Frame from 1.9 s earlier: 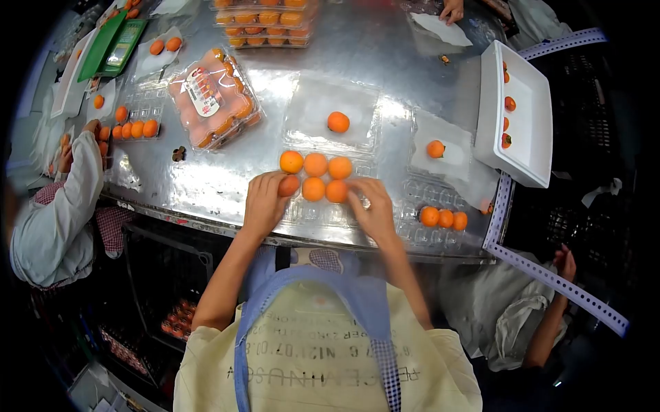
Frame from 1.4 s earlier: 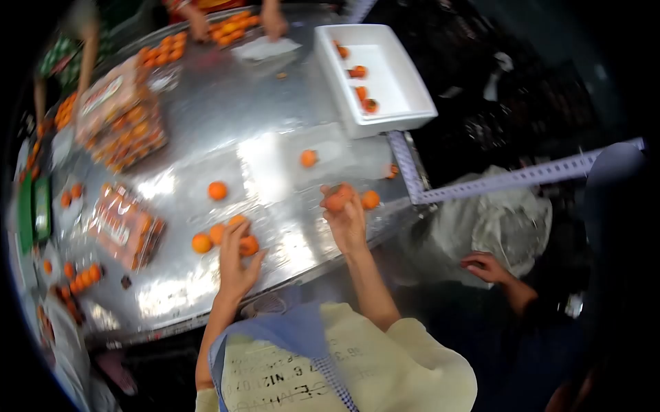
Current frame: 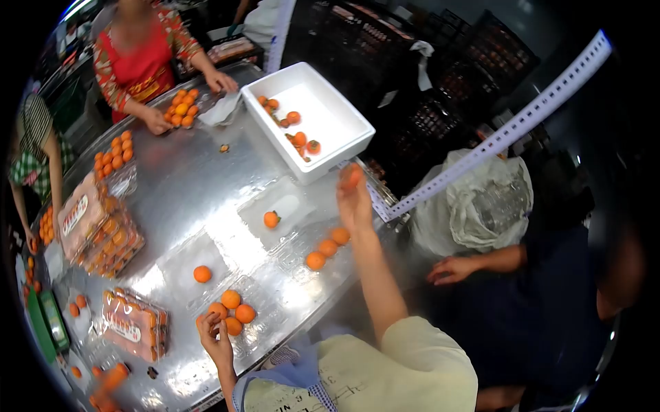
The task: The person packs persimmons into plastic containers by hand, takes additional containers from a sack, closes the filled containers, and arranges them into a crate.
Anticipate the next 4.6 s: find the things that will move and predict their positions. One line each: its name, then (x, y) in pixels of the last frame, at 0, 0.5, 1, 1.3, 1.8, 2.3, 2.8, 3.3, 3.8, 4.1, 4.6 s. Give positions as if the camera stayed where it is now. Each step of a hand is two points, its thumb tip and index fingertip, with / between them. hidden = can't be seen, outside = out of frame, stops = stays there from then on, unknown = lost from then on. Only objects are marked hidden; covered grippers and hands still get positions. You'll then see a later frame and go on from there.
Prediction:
orange persimmon: (353, 177) (315, 130) (311, 133) stops
orange persimmon: (245, 313) (245, 313) (245, 313) (245, 313) (245, 312) (241, 324) (245, 331) (250, 328) (318, 231) (293, 253) (289, 258)
left hand: (223, 322)/(217, 315) (209, 340)/(201, 334) (213, 345)/(202, 339) (214, 356)/(205, 350) (218, 351)/(210, 343) (225, 336)/(224, 323) (230, 343)/(229, 323) (257, 343)/(227, 322) (238, 336)/(219, 322) (233, 335)/(220, 324) (229, 339)/(222, 332)
right hand: (365, 176)/(352, 166) (308, 134)/(323, 123) (292, 142)/(295, 130) (256, 259)/(252, 249) (247, 324)/(232, 309) (242, 336)/(223, 321) (241, 340)/(229, 310) (250, 323)/(236, 315) (311, 245)/(318, 216) (293, 265)/(287, 237) (289, 268)/(281, 244)

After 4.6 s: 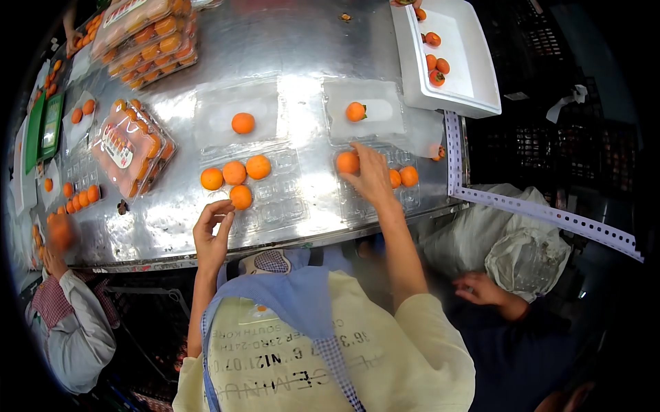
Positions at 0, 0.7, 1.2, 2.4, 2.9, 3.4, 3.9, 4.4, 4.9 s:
orange persimmon: (348, 163) (306, 187) (294, 194) (347, 163) stops
orange persimmon: (258, 167) (258, 167) (258, 167) (256, 168) (288, 158) (372, 158) stops
orange persimmon: (240, 196) (240, 196) (240, 196) (240, 196) (240, 196) (240, 196) (240, 196) (238, 198) (260, 182)
yellow-orange persimmon: (211, 178) (211, 178) (211, 178) (211, 178) (211, 178) (211, 178) (211, 178) (206, 179) (212, 197)
left hand: (231, 215)/(228, 202) (294, 194)/(296, 173) (286, 195)/(289, 178) (212, 212)/(212, 201) (206, 212)/(206, 203) (219, 206)/(219, 196) (216, 203)/(204, 185) (209, 189)/(202, 166) (189, 199)/(215, 184)
right hand: (344, 174)/(355, 144) (310, 206)/(309, 163) (296, 217)/(292, 175) (259, 182)/(253, 146) (280, 174)/(289, 136) (372, 171)/(376, 139) (281, 193)/(281, 158) (243, 211)/(234, 184) (269, 179)/(258, 168)

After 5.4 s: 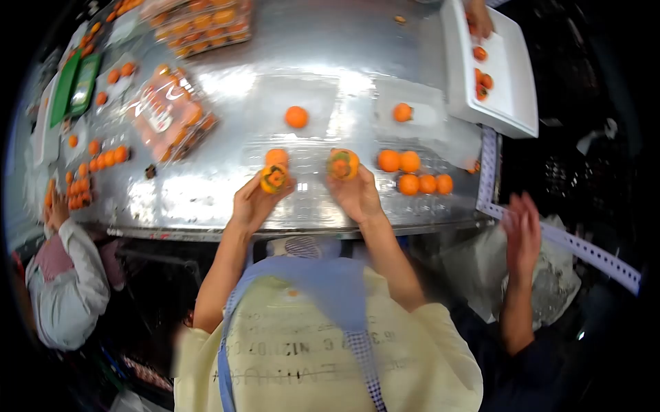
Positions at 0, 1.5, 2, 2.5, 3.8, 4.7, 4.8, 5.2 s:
orange persimmon: (343, 164) (428, 163) stops
yellow-orange persimmon: (273, 179) (309, 187) (319, 188) (323, 190) (443, 167) stops
deep orange persimmon: (296, 116) (296, 116) (296, 116) (296, 116) (296, 116) (289, 119) (291, 119) (335, 154)
clear plastic clamshell container: (293, 147) (293, 147) (293, 147) (293, 147) (293, 147) (290, 148) (286, 148) (297, 161)
white paper liner: (292, 108) (292, 108) (292, 108) (292, 108) (292, 108) (292, 108) (292, 108) (278, 138)
left hand: (257, 170)/(282, 166) (298, 176)/(320, 174) (317, 193)/(321, 172) (324, 195)/(321, 175) (253, 194)/(245, 179) (251, 192)/(247, 177) (248, 192)/(246, 173) (280, 206)/(292, 194)
right hand: (360, 161)/(337, 152) (428, 167)/(445, 161) (382, 175)/(401, 150) (320, 204)/(324, 171) (442, 169)/(457, 167) (285, 130)/(294, 105) (286, 128)/(295, 104) (339, 165)/(348, 137)

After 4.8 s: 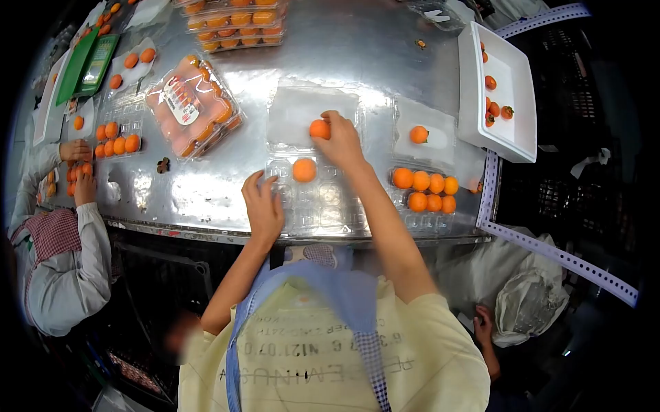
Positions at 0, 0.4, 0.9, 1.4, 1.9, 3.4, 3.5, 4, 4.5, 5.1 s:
orange persimmon: (304, 170) (304, 170) (304, 170) (304, 170) (304, 170) (304, 170) (304, 170) (269, 143) (332, 134) (352, 173)
deep orange persimmon: (320, 130) (364, 167) (336, 196) (329, 190) (331, 195) (398, 220) stops
clear plastic clamshell container: (313, 157) (323, 170) (321, 177) (321, 178) (320, 178) (290, 161) (288, 161) (278, 161) (286, 161) (305, 167)
white paper liner: (312, 116) (302, 146) (262, 181) (262, 184) (257, 184) (242, 143) (246, 151) (244, 152) (253, 151) (281, 155)
left hand: (273, 196)/(275, 177) (303, 213)/(317, 202) (310, 174)/(322, 167) (324, 198)/(324, 171) (315, 180)/(322, 168) (266, 136)/(259, 95) (265, 140)/(260, 101) (223, 145)/(208, 119) (235, 144)/(226, 146) (319, 205)/(318, 170)
right hand: (315, 138)/(325, 115) (371, 178)/(377, 153) (333, 212)/(352, 182) (326, 206)/(347, 173) (325, 208)/(346, 181) (341, 155)/(342, 146) (330, 141)/(332, 129) (272, 156)/(275, 118) (322, 145)/(338, 114) (364, 178)/(363, 158)

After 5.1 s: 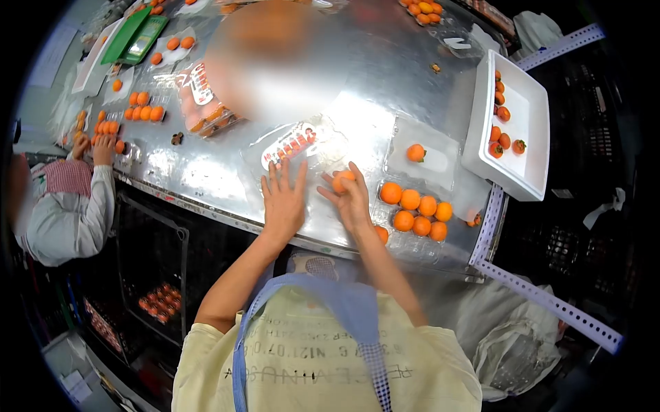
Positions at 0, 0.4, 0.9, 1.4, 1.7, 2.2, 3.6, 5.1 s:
orange persimmon: (343, 181) (327, 174) (325, 236) (342, 179) (342, 179) (342, 179) (342, 179) (342, 207)
clear plastic clamshell container: (297, 165) (303, 154) (340, 160) (517, 373) (518, 385) (514, 368) (521, 351) hidden
white paper liner: (274, 150) (302, 163) (343, 183) (508, 404) outside (528, 392) hidden hidden
left hand: (298, 200)/(300, 163) (264, 171)/(268, 144) (310, 216)/(310, 190) (448, 366)/(485, 346) (490, 357)/(497, 357) (490, 374)/(495, 376) (500, 369)/(507, 369) (344, 188)/(353, 197)
right hand: (343, 180)/(351, 164) (332, 183)/(343, 156) (359, 256)/(376, 216) (487, 402)/(497, 408) outside (521, 403)/(533, 391) (501, 355)/(515, 338) (337, 216)/(351, 190)

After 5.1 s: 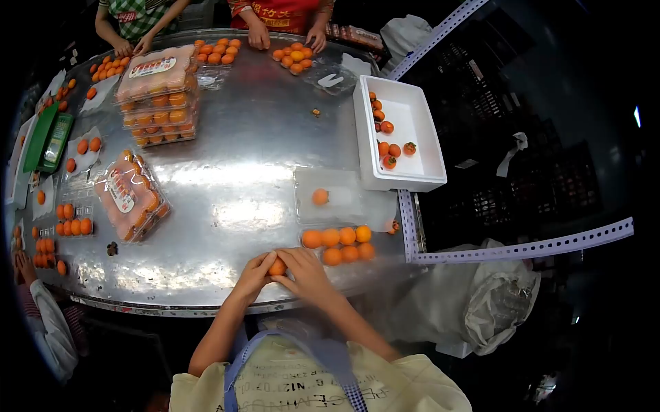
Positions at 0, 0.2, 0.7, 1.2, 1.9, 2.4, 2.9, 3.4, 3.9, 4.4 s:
orange persimmon: (276, 267) (282, 263) (294, 255) (289, 250) (298, 254) (313, 262) (378, 266) (348, 262) (328, 260) (326, 264)
clear plastic clamshell container: (333, 225) (333, 225) (333, 225) (333, 225) (333, 225) (333, 225) (336, 225) (322, 211) stops
left hand: (273, 251)/(283, 255) (278, 251)/(290, 254) (283, 240)/(299, 245) (276, 233)/(295, 240) (290, 237)/(305, 248) (300, 244)/(307, 257) (306, 252)/(303, 253) (289, 240)/(284, 237) (331, 259)/(329, 251) (326, 253)/(329, 260)
right hand: (276, 277)/(279, 252) (286, 274)/(288, 250) (296, 267)/(299, 236) (295, 262)/(298, 228) (307, 255)/(302, 238) (320, 270)/(321, 246) (377, 270)/(383, 256) (351, 268)/(354, 251) (334, 268)/(343, 245) (339, 265)/(338, 250)

